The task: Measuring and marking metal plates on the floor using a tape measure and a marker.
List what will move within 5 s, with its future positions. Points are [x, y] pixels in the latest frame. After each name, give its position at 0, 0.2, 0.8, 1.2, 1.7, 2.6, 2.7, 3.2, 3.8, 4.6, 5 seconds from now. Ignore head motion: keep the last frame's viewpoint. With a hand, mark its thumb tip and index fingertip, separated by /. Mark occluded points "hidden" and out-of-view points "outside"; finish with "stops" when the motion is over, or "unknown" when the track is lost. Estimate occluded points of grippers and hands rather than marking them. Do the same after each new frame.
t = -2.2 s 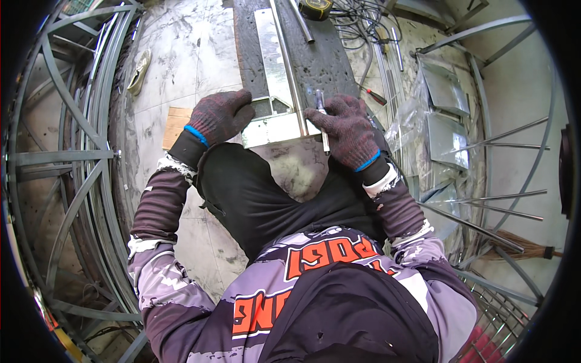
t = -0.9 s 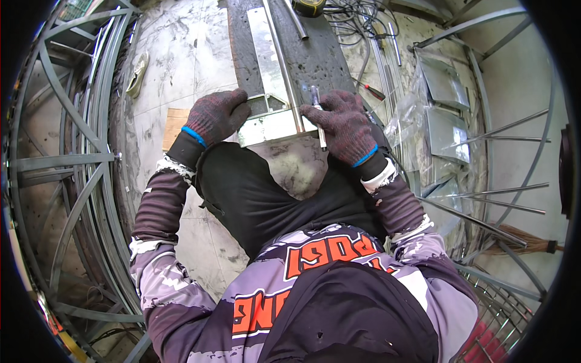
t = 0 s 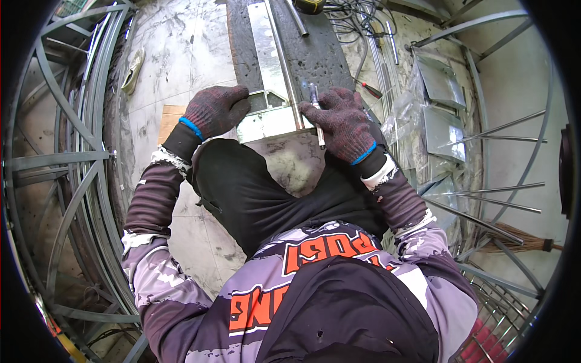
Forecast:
left hand: [247, 105]/[241, 101] [247, 105]/[240, 102] [248, 105]/[243, 101] [247, 116]/[236, 101] stops

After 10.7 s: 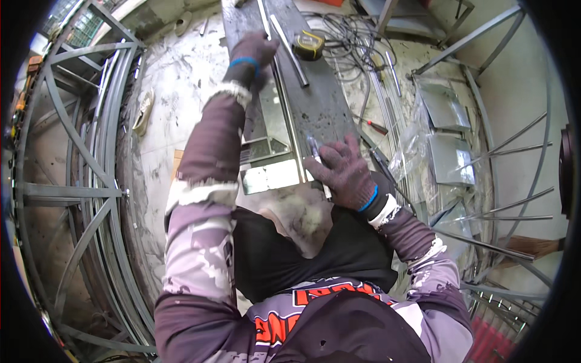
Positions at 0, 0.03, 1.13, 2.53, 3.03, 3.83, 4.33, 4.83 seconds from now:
metal try square: [257, 150] [257, 150] [257, 150] [257, 150] [267, 138] [272, 141] stops
long stainless steel tube: [283, 95] [279, 95] [295, 112] [294, 112] [294, 112] [289, 106] stops
left hand: [280, 44]/[269, 44] [279, 40]/[268, 41] [285, 33]/[269, 36] [251, 83]/[243, 74] [259, 140]/[260, 117] [264, 153]/[270, 128] [267, 158]/[274, 130] [266, 161]/[272, 133]
right hand: [327, 177]/[314, 157] [324, 178]/[312, 158] [322, 186]/[313, 162] [320, 182]/[312, 161] [329, 170]/[317, 156] [319, 176]/[314, 137] [317, 176]/[311, 139] [311, 176]/[313, 135]

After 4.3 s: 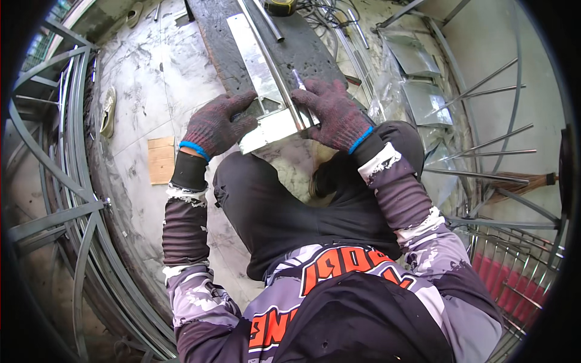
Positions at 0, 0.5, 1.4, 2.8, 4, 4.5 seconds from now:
right hand: [306, 131]/[293, 95] [299, 133]/[293, 91] [293, 141]/[294, 87] [292, 138]/[292, 85] [295, 136]/[290, 85] [295, 135]/[292, 85]

